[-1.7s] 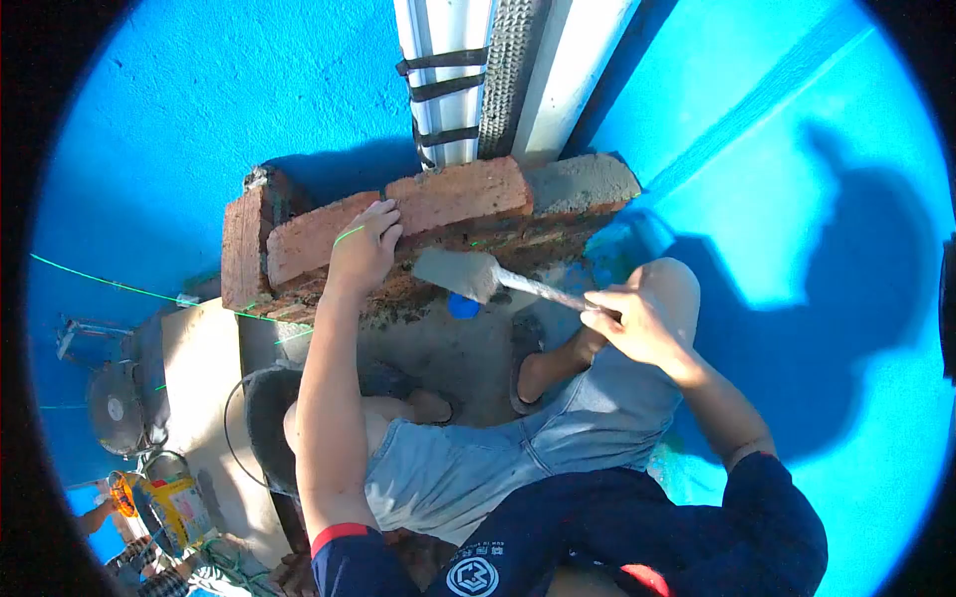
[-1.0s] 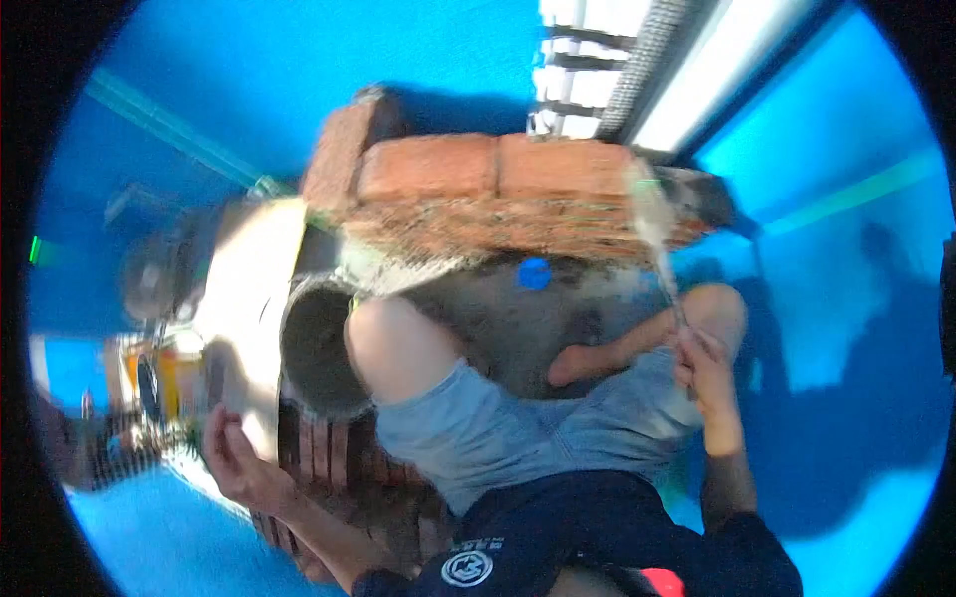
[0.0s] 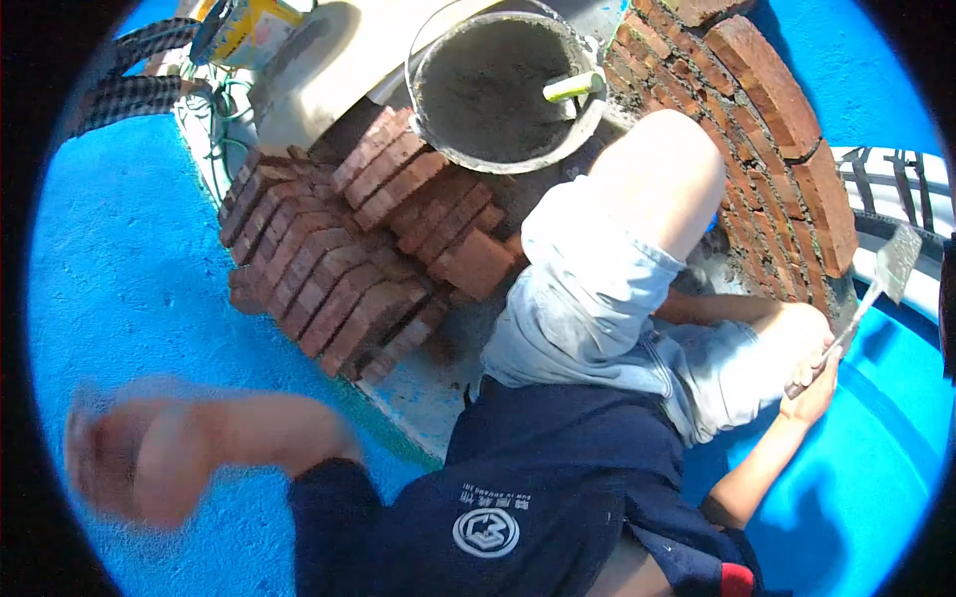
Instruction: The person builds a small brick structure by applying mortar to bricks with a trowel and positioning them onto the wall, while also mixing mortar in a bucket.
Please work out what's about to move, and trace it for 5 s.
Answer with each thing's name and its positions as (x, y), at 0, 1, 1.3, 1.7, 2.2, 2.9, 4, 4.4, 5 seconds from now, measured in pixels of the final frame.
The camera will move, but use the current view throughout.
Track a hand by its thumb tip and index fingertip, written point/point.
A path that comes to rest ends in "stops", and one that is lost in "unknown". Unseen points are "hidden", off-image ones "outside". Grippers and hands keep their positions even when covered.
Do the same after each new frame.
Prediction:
all-metal bricklaying trowel: (871, 296) (842, 361) (832, 359) (844, 345) (830, 414) (808, 437) (864, 389) (860, 359) (863, 354)
whole red brick: hidden (450, 217) (446, 208) (453, 239) (900, 318) (849, 292) (844, 295) stops
left hand: (201, 196)/(152, 194) (435, 248)/(423, 194) (433, 254)/(421, 194) (414, 269)/(431, 206) (879, 328)/(913, 255) (836, 298)/(865, 304) (823, 273)/(857, 256) stops
right hand: (839, 352)/(828, 338) (803, 405)/(799, 389) (788, 400)/(779, 382) (798, 394)/(791, 374) (786, 436)/(773, 419) (776, 451)/(768, 429) (820, 430)/(830, 417) (827, 387)/(837, 377) (832, 380)/(842, 371)

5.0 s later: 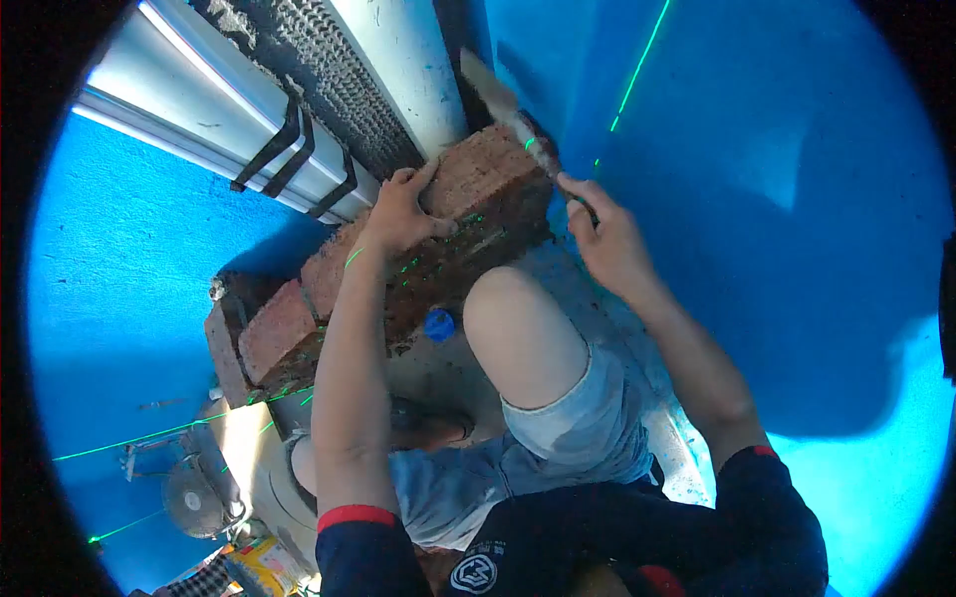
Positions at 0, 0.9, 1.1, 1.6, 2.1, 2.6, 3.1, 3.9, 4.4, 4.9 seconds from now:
all-metal bricklaying trowel: (533, 146) (488, 181) (482, 189) (569, 218) (574, 244) (526, 294) (508, 234) (561, 273) (562, 261) (578, 230)
left hand: (446, 229)/(433, 162) (418, 244)/(434, 206) (427, 244)/(434, 206) (408, 276)/(402, 234) (350, 365)/(349, 347) (341, 362)/(338, 344) (338, 364)/(334, 347) (343, 363)/(341, 346) (385, 294)/(384, 267) (477, 208)/(460, 170)
right hand: (573, 206)/(564, 180) (548, 227)/(534, 209) (536, 236)/(525, 215) (601, 291)/(588, 287) (586, 306)/(582, 320) (559, 342)/(546, 364) (565, 354)/(549, 365) (593, 349)/(593, 372) (587, 328)/(586, 348) (617, 311)/(603, 317)

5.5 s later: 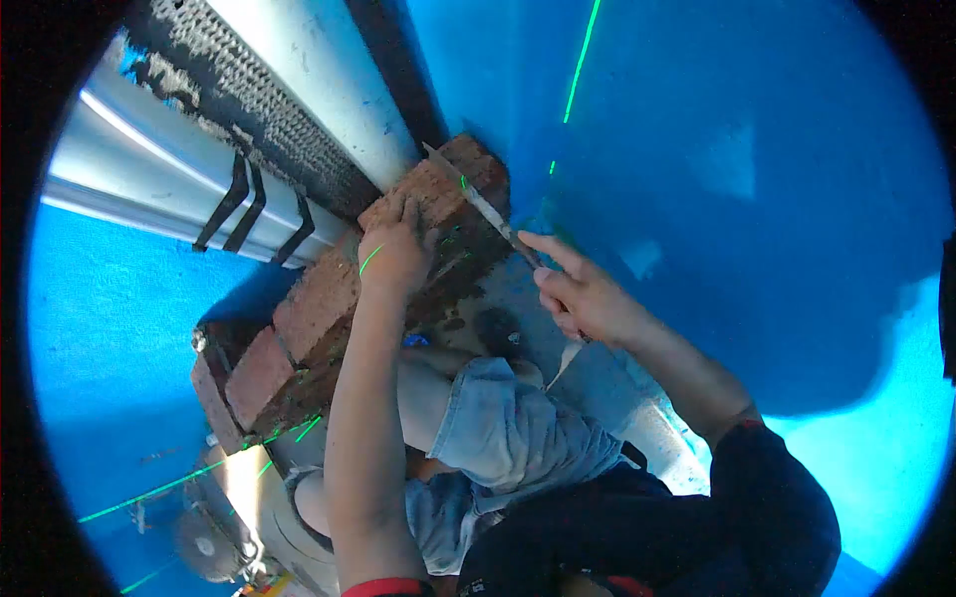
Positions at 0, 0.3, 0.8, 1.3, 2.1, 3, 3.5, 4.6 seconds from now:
all-metal bricklaying trowel: (490, 213) (492, 226) (596, 358) (342, 470) (473, 233) (444, 257) (454, 207) (503, 192)
left hand: (433, 235)/(413, 202) (430, 236)/(411, 203) (335, 412)/(322, 388) (391, 577)/(399, 536) (359, 595)/(357, 565) (353, 573)/(344, 560) (361, 564)/(347, 558) (361, 558)/(348, 553)
right hand: (549, 282)/(534, 243) (554, 299)/(537, 266) (600, 380)/(609, 395) (450, 523)/(467, 521) (522, 210)/(548, 189) (461, 233)/(497, 196) (456, 173)/(512, 128) (509, 160)/(536, 115)

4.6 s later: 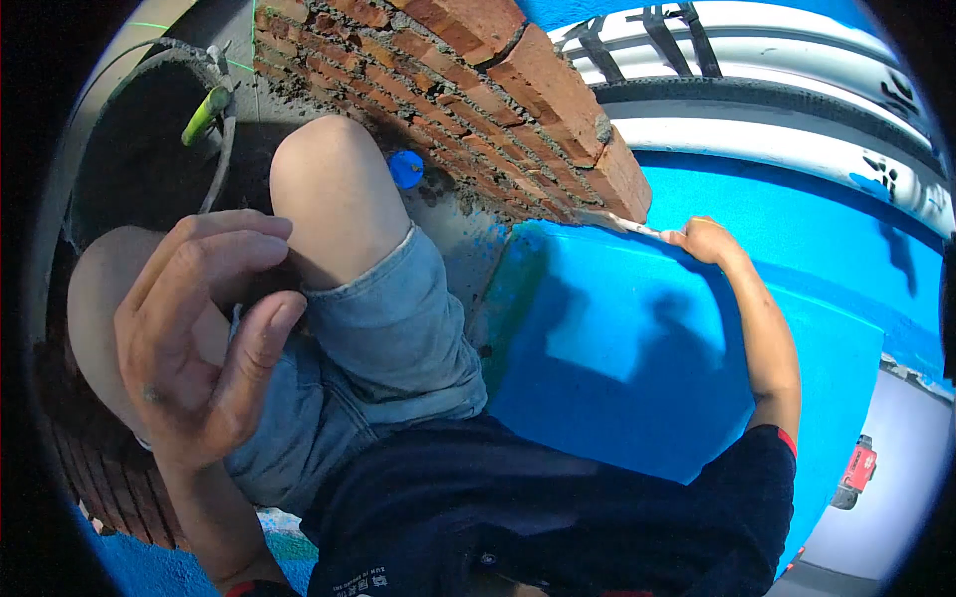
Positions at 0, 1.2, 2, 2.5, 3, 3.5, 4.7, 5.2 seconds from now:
all-metal bricklaying trowel: (624, 225) (611, 245) (428, 121) (536, 241) (212, 179) (365, 133) (417, 116) (412, 153)
small broken red brick piece: hidden hidden hidden hidden hidden (244, 596) (247, 429) (263, 455)
left hand: (299, 297)/(275, 253) (295, 292)/(288, 246) (294, 280)/(291, 240) (278, 297)/(274, 282) (358, 263)/(355, 206) (282, 495)/(256, 461) (255, 433)/(241, 442) (260, 460)/(259, 444)
right hand: (663, 234)/(687, 244) (632, 249)/(647, 245) (475, 146)/(496, 158) (558, 260)/(568, 268) (393, 366)/(377, 280) (412, 259)/(417, 267) (458, 219)/(482, 248) (454, 265)/(466, 283)

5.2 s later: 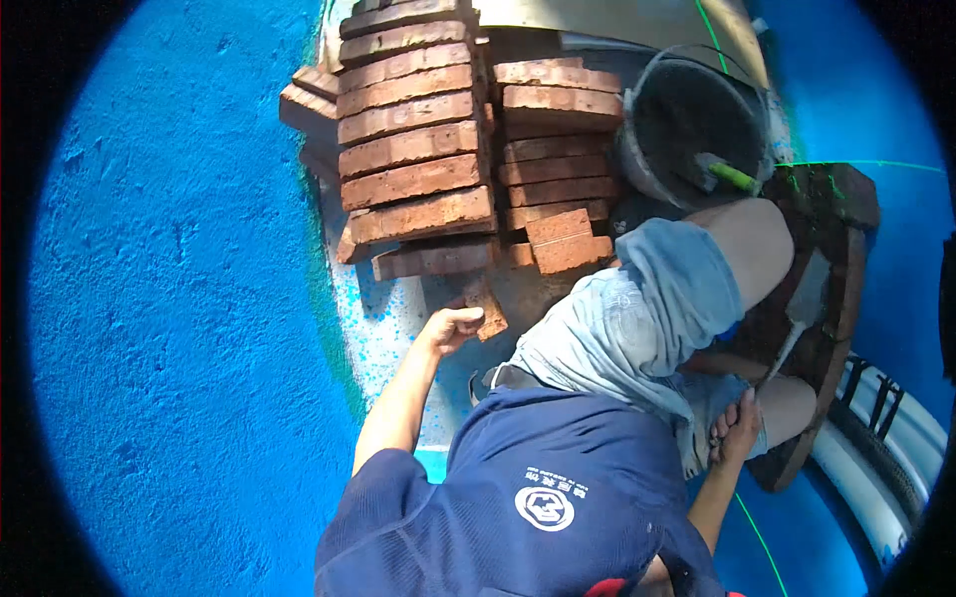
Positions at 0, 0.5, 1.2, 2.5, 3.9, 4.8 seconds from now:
all-metal bricklaying trowel: (793, 334) (799, 344) (740, 344) (889, 331) (891, 249) (915, 286)
small broken red brick piece: (484, 310) (798, 225) (882, 201) (878, 203) (875, 197) (883, 196)
left hand: (480, 309)/(486, 303) (793, 240)/(779, 182) (886, 197)/(879, 188) (865, 241)/(877, 210) (873, 224)/(878, 207) (877, 235)/(885, 218)
right hand: (750, 393)/(739, 407) (749, 389)/(734, 398) (711, 392)/(698, 379) (862, 374)/(866, 362) (888, 296)/(890, 285) (889, 323)/(890, 317)

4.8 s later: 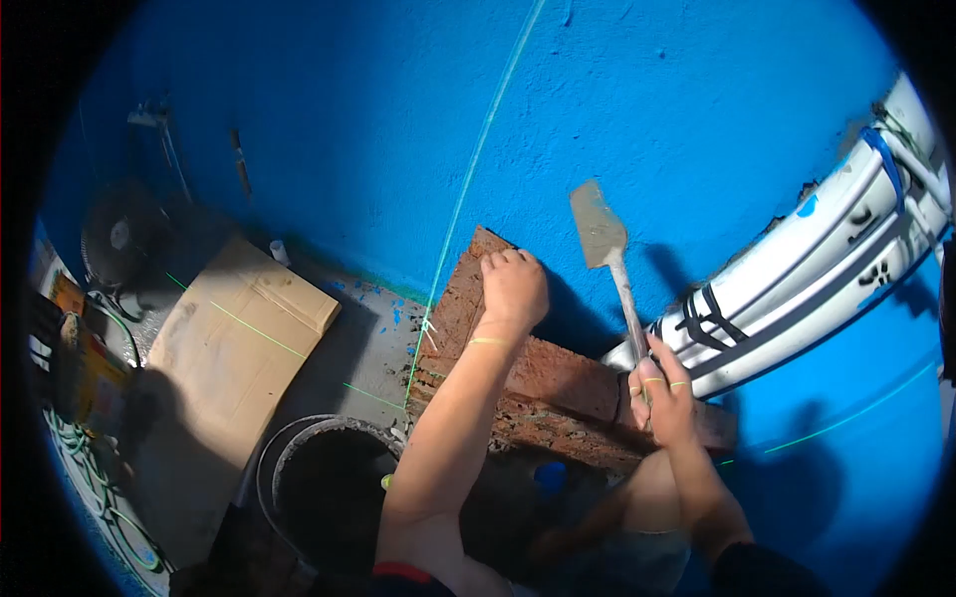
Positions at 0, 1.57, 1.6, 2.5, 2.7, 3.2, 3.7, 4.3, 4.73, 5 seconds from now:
all-metal bricklaying trowel: (618, 273) (192, 453) (191, 458) (235, 476) (207, 475) (192, 490) (206, 462) (217, 459) (227, 452) (231, 447)
green-handled trowel: (388, 482) (397, 473) (389, 478) (391, 501) (400, 512) (517, 526) (594, 289) (573, 275) (565, 262) (566, 259)
left hand: (535, 292)/(521, 266) (221, 472)/(235, 478) (220, 471)/(234, 476) (235, 453)/(230, 437) (231, 455)/(226, 441) (207, 471)/(201, 451) (231, 453)/(225, 431) (241, 446)/(232, 425) (260, 447)/(248, 423) (267, 443)/(257, 417)
right hand: (640, 366)/(634, 343) (413, 477)/(412, 474) (412, 476)/(412, 473) (426, 498)/(423, 485) (443, 499)/(439, 488) (562, 527)/(553, 528) (573, 349)/(578, 330) (570, 320)/(573, 302) (569, 300)/(578, 283) (570, 300)/(580, 287)

